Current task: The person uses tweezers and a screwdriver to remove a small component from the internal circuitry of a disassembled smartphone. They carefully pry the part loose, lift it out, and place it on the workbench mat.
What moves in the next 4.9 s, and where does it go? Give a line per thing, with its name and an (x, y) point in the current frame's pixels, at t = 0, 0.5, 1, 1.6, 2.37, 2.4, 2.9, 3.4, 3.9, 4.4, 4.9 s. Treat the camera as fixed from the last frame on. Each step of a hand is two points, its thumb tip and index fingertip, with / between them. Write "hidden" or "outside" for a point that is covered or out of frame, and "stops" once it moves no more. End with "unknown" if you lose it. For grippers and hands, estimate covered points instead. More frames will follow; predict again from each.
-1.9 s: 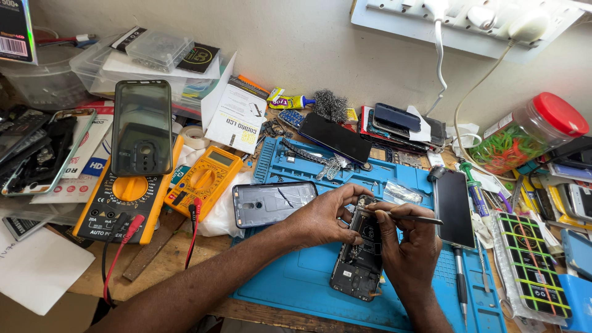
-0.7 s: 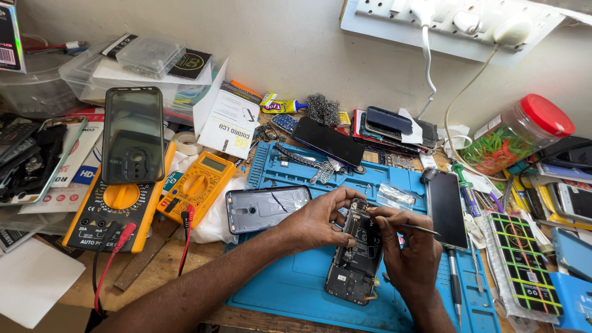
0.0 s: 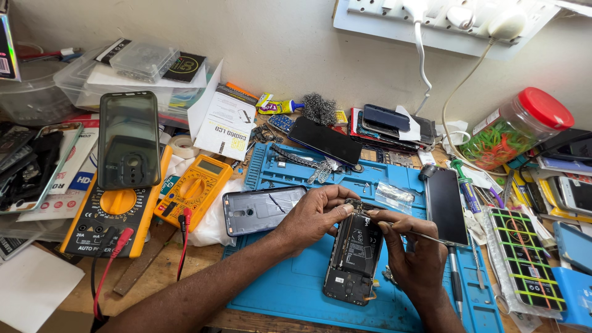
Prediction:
metal tweezers: (408, 231) (407, 229) (410, 231) (414, 222) (414, 222) (414, 222) (403, 222) (403, 221) (404, 224) (411, 224) (399, 222)
left hand: (351, 209)/(358, 202) (351, 209)/(357, 203) (359, 220)/(360, 203) (358, 231)/(363, 202) stops
right hand: (381, 228)/(397, 221) (383, 226)/(400, 220) (383, 228)/(401, 222) (391, 222)/(415, 216) (391, 220)/(415, 216) (391, 220)/(416, 216) (381, 219)/(404, 215) (381, 221)/(404, 216) (381, 222)/(404, 218) (390, 221)/(414, 219) (376, 221)/(399, 216)

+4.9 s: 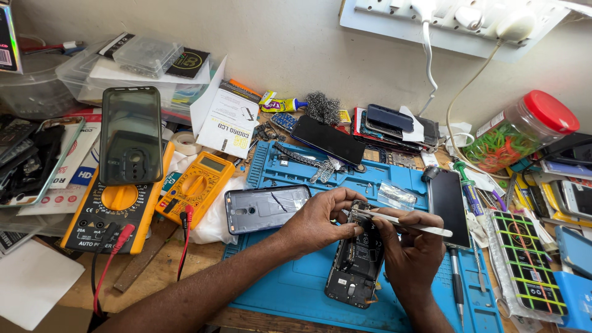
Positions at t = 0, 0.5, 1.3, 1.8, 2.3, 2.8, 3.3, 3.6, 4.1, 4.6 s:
disassembled smartphone with exposed battery: (357, 256) (359, 255) (359, 256) (359, 256) (352, 255) (323, 269) (335, 269) (342, 271) stops
metal tweezers: (403, 222) (455, 225) hidden hidden hidden (447, 280) stops
black and silver precision screwdriver: (457, 286) (457, 286) (457, 286) (457, 286) (457, 286) (457, 286) (457, 286) (457, 286) (466, 290) (450, 228)
left hand: (363, 233)/(366, 204) (354, 229)/(367, 201) (362, 228)/(367, 204) (361, 229)/(364, 203) (358, 227)/(363, 203) (349, 253)/(363, 238) (347, 297)/(365, 244) (353, 299)/(370, 249) (350, 309)/(377, 259) (353, 302)/(380, 258)
right hand: (380, 221)/(403, 217) (436, 215)/(456, 219) (376, 220)/(383, 196) (365, 213)/(364, 195) (398, 219)/(390, 206) (458, 287)/(464, 277) (471, 300)/(475, 287) (459, 295)/(475, 284) (460, 305)/(468, 282) (441, 243)/(464, 211)

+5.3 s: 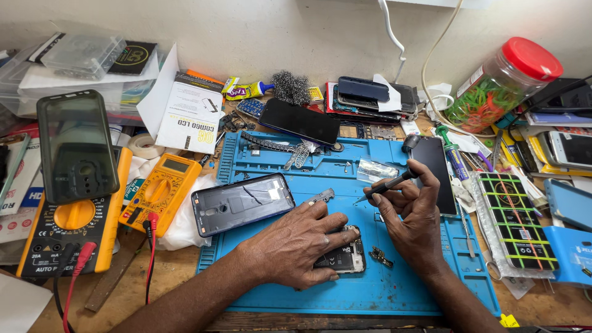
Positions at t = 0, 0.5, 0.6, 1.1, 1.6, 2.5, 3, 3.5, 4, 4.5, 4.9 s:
black and silver precision screwdriver: (384, 186) (405, 220) (405, 226) (403, 226) (400, 226) (372, 226) (370, 227) (374, 222) (374, 216) (374, 218) (427, 228)
left hand: (332, 281)/(358, 236) (330, 285)/(358, 237) (330, 288)/(357, 239) (330, 290)/(355, 237) (330, 289)/(355, 236) (329, 288)/(355, 235) (329, 285)/(351, 235) (331, 282)/(347, 236) (333, 308)/(354, 250) (334, 305)/(357, 250) (331, 294)/(347, 231)
right hand: (378, 198)/(406, 163) (397, 228)/(439, 194) (397, 234)/(438, 205) (394, 235)/(434, 205) (393, 236)/(433, 206) (370, 236)/(373, 200) (377, 224)/(379, 190) (369, 226)/(376, 194) (369, 225)/(379, 187) (364, 228)/(375, 192) (411, 227)/(421, 212)

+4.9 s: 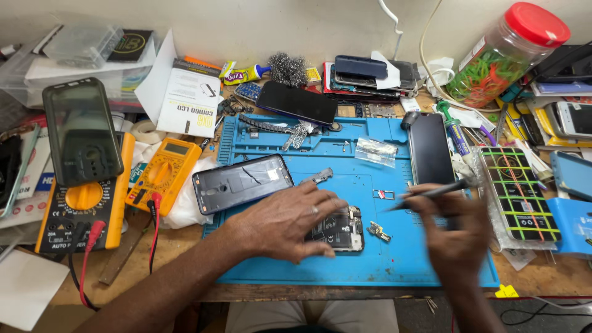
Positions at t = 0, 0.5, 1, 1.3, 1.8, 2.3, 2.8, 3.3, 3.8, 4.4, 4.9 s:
disassembled smartphone with exposed battery: (318, 230) (319, 225) (345, 200) (340, 192) (340, 192) (339, 192) stops
black and silver precision screwdriver: (428, 195) (460, 220) stops
left hand: (331, 261)/(347, 201) (328, 251)/(339, 204) (358, 182)/(359, 166) (354, 173)/(351, 160) (346, 175)/(343, 157) stops
right hand: (412, 195)/(422, 179) (447, 223)/(462, 192) (389, 164)/(374, 148) (364, 158)/(360, 140) (360, 154)/(357, 142) (359, 156)/(359, 143) (360, 156)/(357, 145) (360, 159)/(357, 147) stops

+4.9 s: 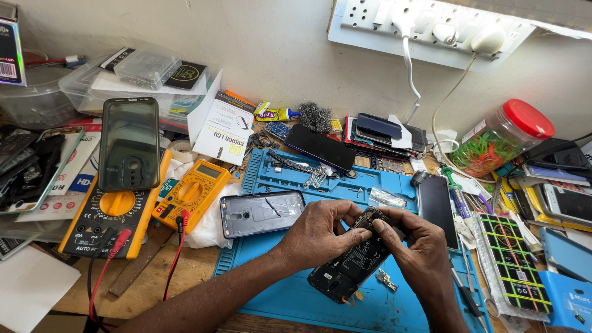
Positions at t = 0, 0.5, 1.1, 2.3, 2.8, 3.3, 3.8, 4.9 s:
disassembled smartphone with exposed battery: (354, 256) (355, 257) (354, 261) (329, 266) (330, 267) (329, 269) (329, 270) (312, 283)
left hand: (367, 237)/(364, 225) (366, 236)/(365, 228) (369, 236)/(367, 230) (354, 237)/(356, 238) (355, 236)/(351, 238) (356, 239)/(350, 238) (357, 243)/(350, 242) (340, 281)/(342, 268)
right hand: (377, 226)/(377, 212) (377, 227)/(375, 216) (379, 228)/(378, 218) (363, 231)/(357, 222) (365, 233)/(359, 222) (363, 239)/(360, 225) (365, 241)/(360, 227) (364, 299)/(359, 277)

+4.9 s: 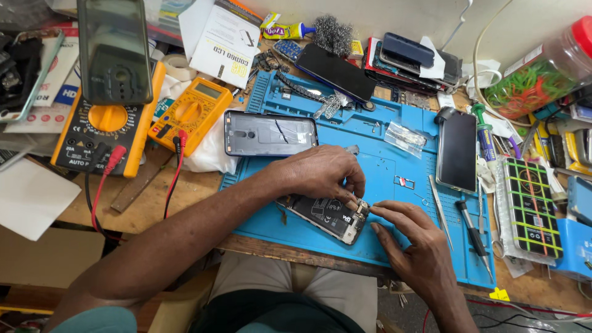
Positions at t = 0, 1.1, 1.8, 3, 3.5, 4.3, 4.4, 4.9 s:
disassembled smartphone with exposed battery: (324, 209) (329, 225) (331, 230) (335, 228) (333, 221) (361, 174) (363, 169) (370, 164)
left hand: (353, 209)/(356, 197) (330, 225)/(361, 221) (337, 231)/(363, 226) (334, 242)/(366, 226) (324, 244)/(366, 197) (363, 124)/(368, 133) (362, 120)/(369, 127) (363, 127)/(373, 123)
right hand: (376, 227)/(374, 207) (398, 228)/(394, 211) (403, 234)/(401, 215) (405, 236)/(400, 215) (390, 231)/(398, 204) (391, 139)/(381, 123) (387, 134)/(378, 116) (382, 124)/(378, 109)

